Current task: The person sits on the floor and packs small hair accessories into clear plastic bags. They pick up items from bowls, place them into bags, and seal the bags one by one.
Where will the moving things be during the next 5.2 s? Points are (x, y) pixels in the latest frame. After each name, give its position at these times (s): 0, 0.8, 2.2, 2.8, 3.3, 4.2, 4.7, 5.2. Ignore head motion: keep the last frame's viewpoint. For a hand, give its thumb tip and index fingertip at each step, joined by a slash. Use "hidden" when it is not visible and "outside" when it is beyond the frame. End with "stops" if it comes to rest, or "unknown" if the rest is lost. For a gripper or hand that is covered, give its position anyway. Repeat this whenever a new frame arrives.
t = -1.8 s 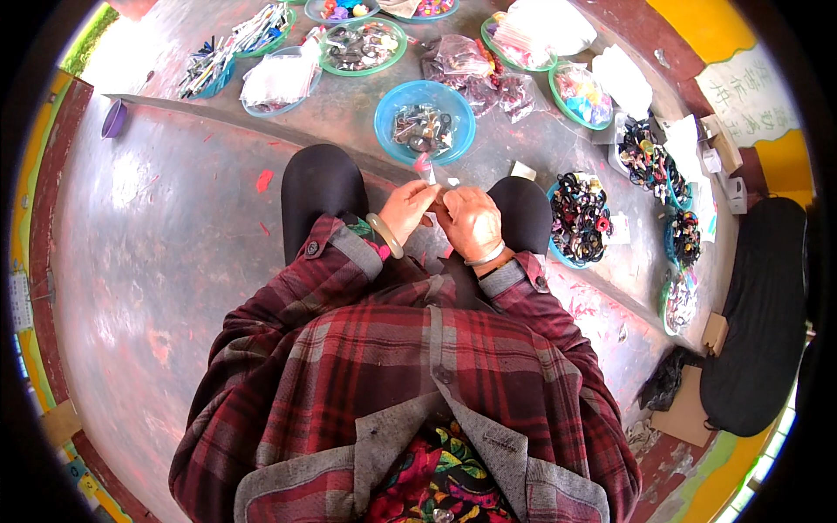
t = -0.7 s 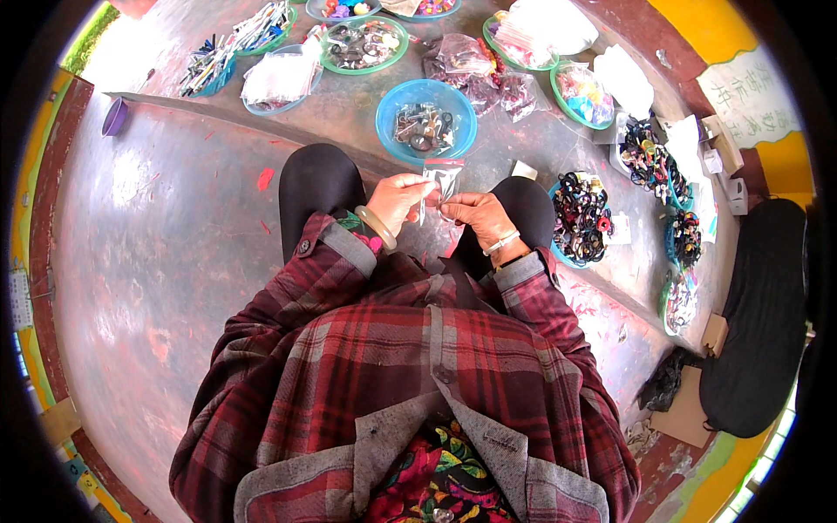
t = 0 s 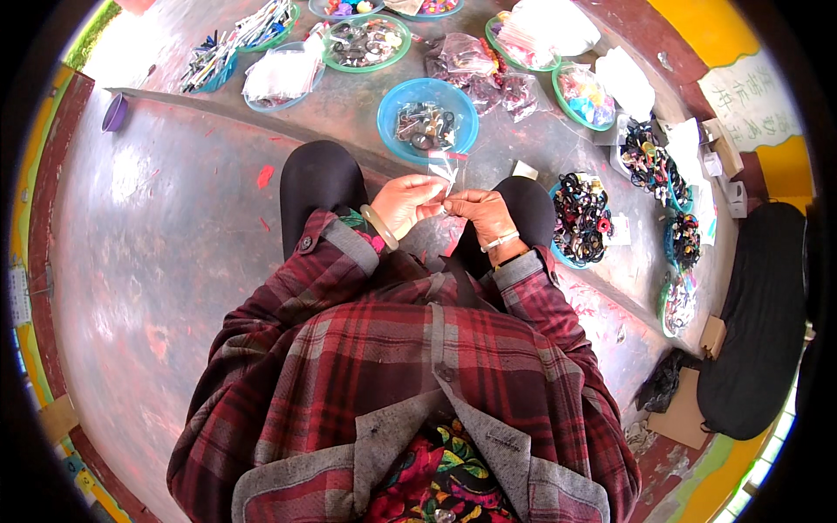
small clear zip bag with red strip: (446, 175) (446, 173) (448, 200) (449, 198) (447, 197) stops
right hand: (448, 204)/(445, 201) (447, 202)/(445, 201) (462, 189)/(458, 192) (464, 196)/(454, 195) (467, 194)/(449, 193) (478, 191)/(449, 183) (473, 194)/(445, 187) (464, 199)/(446, 184)

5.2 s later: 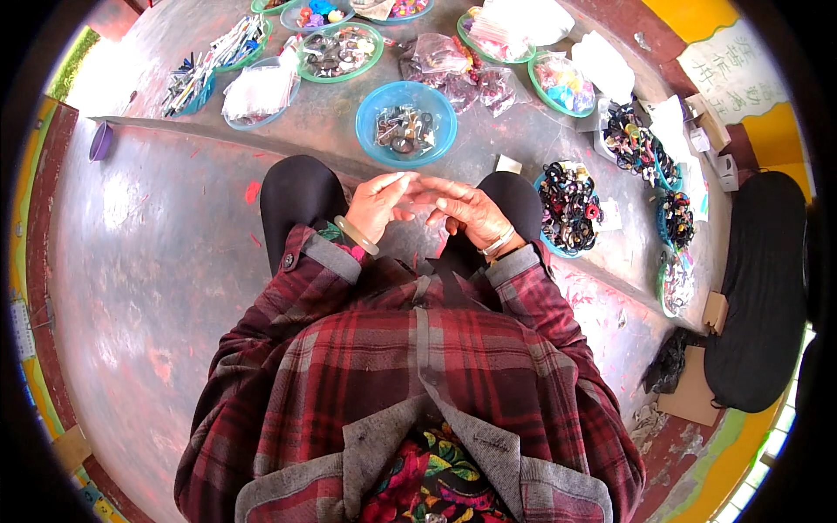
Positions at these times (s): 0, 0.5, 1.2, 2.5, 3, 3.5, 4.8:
bunch of black hair ties: hidden hidden hidden hidden hidden (598, 242) (567, 248)
left hand: (401, 178)/(414, 175) (399, 175)/(395, 159) (420, 198)/(425, 193) (408, 188)/(417, 184) (412, 190)/(421, 188) stops
right hand: (444, 199)/(426, 186) (448, 195)/(445, 187) (433, 229)/(429, 221) (588, 253)/(587, 253) (587, 243)/(585, 244) (604, 243)/(605, 243) (589, 236)/(589, 234)

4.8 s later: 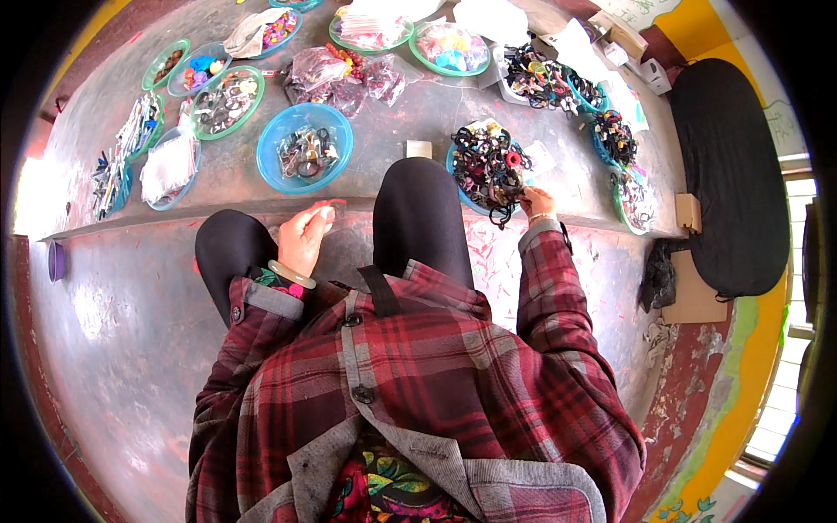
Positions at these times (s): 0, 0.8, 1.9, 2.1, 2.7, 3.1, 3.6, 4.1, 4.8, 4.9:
small clear zip bag with red strip: (330, 213) (332, 213) (334, 213) (336, 215) (336, 223) (343, 237) (349, 247) stops
grey gold-beaded hair ties on a white card: hidden hidden (506, 134) (454, 130) (355, 177) (351, 193) (356, 219) (360, 217) (365, 224) (361, 223)
left hand: (324, 211)/(332, 206) (325, 211)/(332, 206) (326, 213)/(334, 206) (328, 211)/(337, 203) (315, 209)/(329, 198) (321, 208)/(337, 199) (339, 224)/(352, 221) stops
right hand: (525, 185)/(524, 184) (533, 141)/(534, 148) (525, 145)/(526, 145) (477, 136)/(481, 136) (378, 173)/(371, 162) (369, 187)/(359, 178) (367, 216)/(343, 196) (366, 204)/(348, 191) (367, 191)/(355, 190) (370, 188)/(357, 189)

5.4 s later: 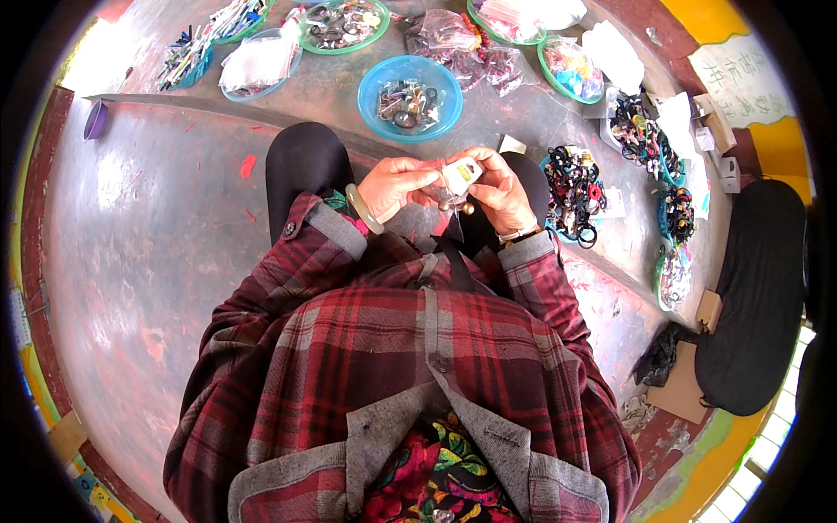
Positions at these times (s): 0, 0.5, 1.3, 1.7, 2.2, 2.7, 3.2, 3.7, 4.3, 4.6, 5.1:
left hand: (429, 170)/(442, 172) (436, 178)/(449, 180) (440, 186)/(452, 186) (441, 190)/(453, 188) (442, 194)/(454, 197) (443, 190)/(451, 191) (438, 186)/(451, 184) (436, 182)/(451, 183) (432, 179)/(446, 186) (429, 182)/(443, 190) (438, 192)/(445, 189)
right hand: (469, 188)/(465, 156) (469, 182)/(467, 159) (469, 178)/(468, 164) (468, 169)/(467, 167) (469, 167)/(471, 172) (469, 171)/(459, 167) (476, 180)/(455, 164) (470, 184)/(463, 174) (476, 194)/(458, 170) (478, 196)/(458, 169) (475, 185)/(477, 171)

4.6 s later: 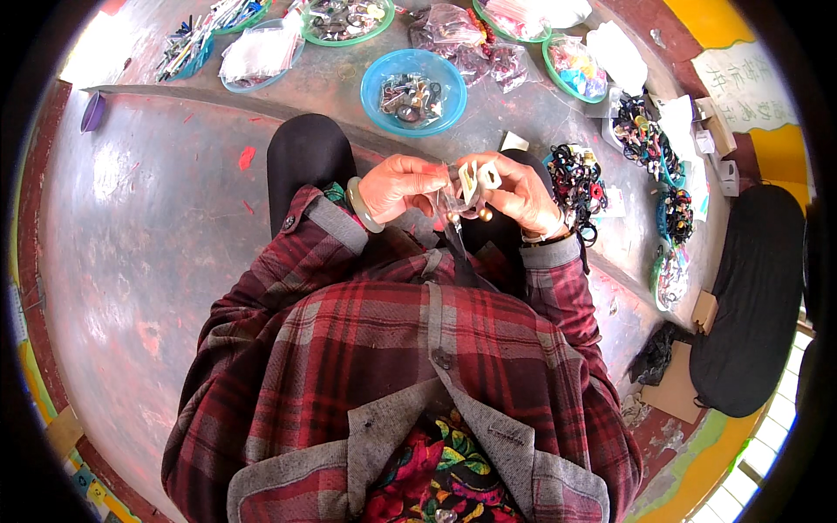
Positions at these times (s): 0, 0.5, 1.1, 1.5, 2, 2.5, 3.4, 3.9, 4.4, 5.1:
small clear zip bag with red strip: (437, 209) (437, 214) (435, 213) (438, 217) (441, 218) (438, 222) (445, 227) (444, 222) (442, 222) (432, 217)
grey gold-beaded hair ties on a white card: (471, 188) (472, 189) (464, 187) (463, 202) (467, 212) (461, 208) (466, 208) (473, 195) (480, 211) (465, 205)
left hand: (435, 178)/(448, 186) (444, 188)/(450, 185) (442, 187)/(447, 183) (448, 201)/(450, 198) (447, 210)/(448, 217) (445, 209)/(448, 211) (449, 222)/(453, 215) (446, 213)/(454, 214) (441, 188)/(456, 195) (434, 183)/(445, 191)
right hand: (485, 193)/(465, 165) (481, 182)/(483, 168) (475, 200)/(474, 171) (466, 218)/(469, 197) (473, 227)/(477, 210) (470, 222)/(480, 204) (470, 225)/(475, 212) (485, 198)/(487, 184) (505, 212)/(500, 199) (483, 214)/(485, 205)

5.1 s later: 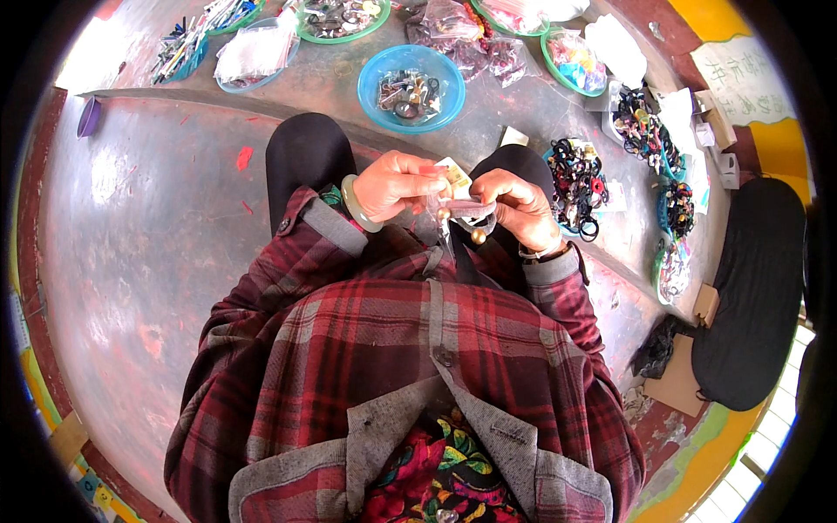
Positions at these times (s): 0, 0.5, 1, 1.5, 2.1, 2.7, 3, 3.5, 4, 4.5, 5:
small clear zip bag with red strip: (433, 216) (430, 236) (428, 229) (426, 220) (422, 223) (435, 203) (431, 201) (436, 202) stops
grey gold-beaded hair ties on a white card: (466, 203) (465, 226) (462, 212) (462, 211) (457, 218) (458, 188) (455, 182) (454, 170) (453, 166) (460, 161) (466, 163)
left hand: (434, 182)/(446, 189) (429, 196)/(438, 212) (427, 185)/(437, 201) (423, 178)/(432, 184) (423, 185)/(432, 197) (413, 160)/(425, 162) (419, 159)/(430, 164) (428, 161)/(441, 159) (431, 158)/(442, 155) (419, 152)/(432, 148) (419, 152)/(431, 152)
right hand: (485, 212)/(486, 203) (490, 233)/(494, 227) (488, 225)/(491, 206) (492, 222)/(493, 212) (488, 227)/(477, 214) (494, 208)/(498, 196) (495, 204)/(494, 179) (470, 197)/(472, 180) (469, 190)/(472, 178) (491, 215)/(481, 198) (499, 203)/(489, 182)

